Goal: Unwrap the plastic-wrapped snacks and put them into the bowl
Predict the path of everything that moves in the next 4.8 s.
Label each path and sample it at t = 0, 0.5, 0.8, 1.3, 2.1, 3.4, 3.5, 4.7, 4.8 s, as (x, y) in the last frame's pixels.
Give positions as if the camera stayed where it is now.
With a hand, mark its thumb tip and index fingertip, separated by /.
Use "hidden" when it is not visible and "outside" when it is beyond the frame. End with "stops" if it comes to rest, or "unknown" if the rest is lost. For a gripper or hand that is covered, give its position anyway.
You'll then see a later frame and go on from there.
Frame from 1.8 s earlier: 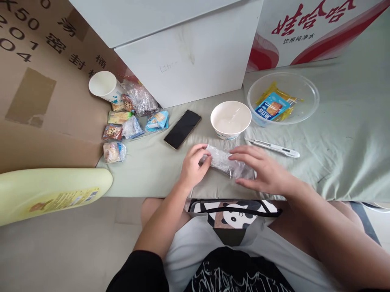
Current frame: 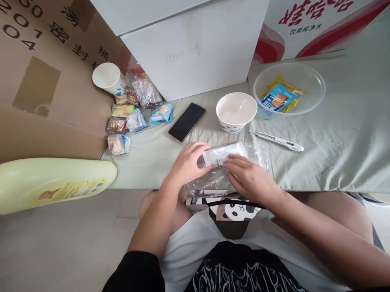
white breadstick snack packets: (224, 154) (223, 160) (238, 153) (307, 74) (289, 91) stops
clear plastic wrap sheet: (219, 169) (218, 167) (223, 170) (224, 164) (214, 169) (221, 148) (222, 147) (221, 151) (221, 151)
left hand: (211, 164)/(211, 153) (208, 152)/(205, 154) (202, 144)/(198, 149) (205, 142)/(200, 148) (207, 153)/(197, 154) (183, 127)/(175, 123) (181, 127)/(170, 125) (181, 134)/(175, 146) (179, 132)/(175, 144)
right hand: (228, 173)/(222, 172) (220, 175)/(214, 159) (237, 155)/(229, 145) (323, 83)/(335, 73) (233, 169)/(226, 142) (270, 123)/(274, 115) (273, 123)/(278, 114) (266, 142)/(266, 153) (266, 141)/(264, 151)

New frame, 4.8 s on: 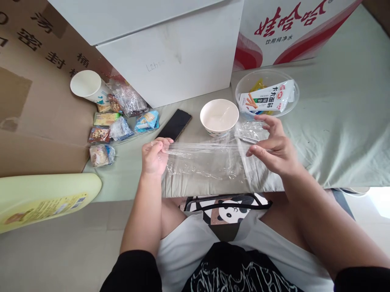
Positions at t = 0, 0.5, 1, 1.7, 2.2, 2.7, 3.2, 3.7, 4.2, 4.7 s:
clear plastic wrap sheet: (206, 159) (205, 156) (204, 177) (209, 159) (211, 170) (208, 159) (212, 164) (212, 161) (210, 155) (217, 160)
left hand: (163, 142)/(160, 154) (167, 134)/(166, 148) (185, 142)/(179, 151) (208, 155)/(212, 150) (201, 158)/(202, 161) (190, 146)/(198, 138) (207, 161)/(208, 154) (203, 159)/(204, 152) (200, 151)/(196, 153) (214, 160)/(214, 151)
right hand: (247, 148)/(247, 156) (252, 140)/(250, 156) (263, 131)/(248, 135) (214, 154)/(214, 152) (226, 156)/(223, 153) (219, 154)/(225, 135) (217, 157)/(221, 158) (221, 149)/(223, 151) (219, 156)/(222, 147) (218, 163)/(220, 163)

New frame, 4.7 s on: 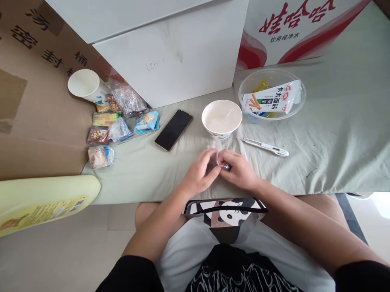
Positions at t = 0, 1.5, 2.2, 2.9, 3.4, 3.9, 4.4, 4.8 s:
white utility knife: (266, 146) (266, 146) (266, 146) (266, 146) (266, 146) (263, 148) (237, 162) (250, 156)
blue snack packets: (146, 123) hidden (129, 131) (197, 152) (225, 161) (201, 157) (205, 157) (207, 155)
clear plastic wrap sheet: (146, 123) hidden (129, 131) (195, 151) (223, 160) (203, 158) (208, 158) (210, 156)
left hand: (217, 164)/(216, 153) (204, 103)/(201, 114) (133, 137)/(141, 138) (174, 156)/(178, 136) (212, 173)/(218, 147) (197, 156)/(188, 134) (205, 162)/(201, 136) (205, 160)/(198, 136)
right hand: (221, 166)/(223, 167) (223, 155)/(215, 156) (149, 134)/(145, 128) (208, 153)/(203, 147) (231, 158)/(215, 157) (263, 151)/(263, 146) (240, 167)/(239, 161) (251, 159)/(242, 153)

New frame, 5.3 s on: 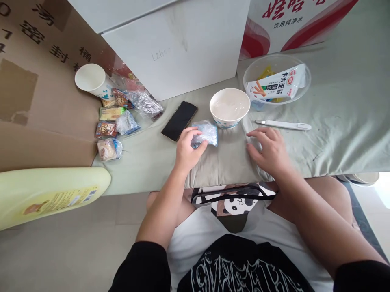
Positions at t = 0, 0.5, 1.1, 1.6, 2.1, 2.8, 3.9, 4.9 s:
blue snack packets: (205, 134) (221, 146) (224, 143) (230, 138) (226, 139) (222, 138) (267, 112) (261, 75)
clear plastic wrap sheet: (205, 134) (204, 138) (203, 136) (212, 143) (205, 147) (216, 161) (199, 149) (200, 142)
left hand: (208, 140)/(202, 136) (189, 137)/(185, 134) (191, 134)/(186, 139) (202, 138)/(198, 133) (188, 132)/(188, 130) (206, 144)/(205, 146) (166, 134)/(164, 142) (183, 133)/(178, 144)
right hand: (249, 143)/(245, 136) (230, 144)/(225, 141) (247, 139)/(238, 142) (248, 138)/(243, 127) (245, 136)/(240, 138) (234, 149)/(232, 145) (265, 122)/(261, 102) (243, 132)/(239, 125)

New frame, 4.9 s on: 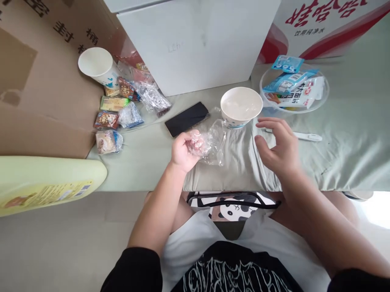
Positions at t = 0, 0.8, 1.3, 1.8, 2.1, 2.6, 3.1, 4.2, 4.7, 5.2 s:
blue snack packets: (289, 79) (279, 87) (285, 84) stops
clear plastic wrap sheet: (210, 144) (212, 137) (209, 141) (221, 149) (219, 144) (221, 150) (218, 143) (225, 138) (240, 134) (242, 150)
left hand: (194, 132)/(187, 143) (203, 131)/(194, 143) (206, 139)/(196, 151) (195, 133)/(188, 144) (201, 136)/(192, 133) (200, 139)/(196, 133) (231, 188)/(233, 162) (205, 148)/(194, 146) (203, 150)/(201, 145) (212, 163)/(214, 167)
right hand: (259, 138)/(256, 130) (273, 89)/(276, 84) (280, 102)/(279, 89) (239, 146)/(240, 145) (247, 144)/(247, 135) (250, 155)/(250, 156) (259, 148)/(262, 155) (260, 137)/(265, 124) (281, 124)/(274, 129) unknown

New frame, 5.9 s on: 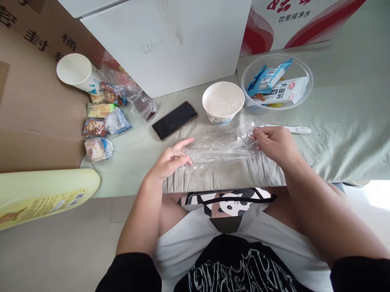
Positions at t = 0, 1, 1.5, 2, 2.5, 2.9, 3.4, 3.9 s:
clear plastic wrap sheet: (221, 148) (219, 154) (218, 154) (199, 185) (210, 196) (201, 179) (221, 161) (209, 159)
left hand: (191, 157)/(192, 166) (181, 152)/(182, 151) (197, 150)/(198, 141) (203, 175)/(199, 171) (196, 156)/(188, 150) (201, 158)/(194, 152) (200, 151)/(212, 145) (207, 155)/(206, 140)
right hand: (253, 130)/(254, 142) (258, 137)/(256, 128) (249, 141)/(242, 127) (220, 172)/(208, 163) (217, 187)/(205, 156) (212, 183)/(202, 158) (220, 157)/(221, 155) (220, 157)/(222, 157)

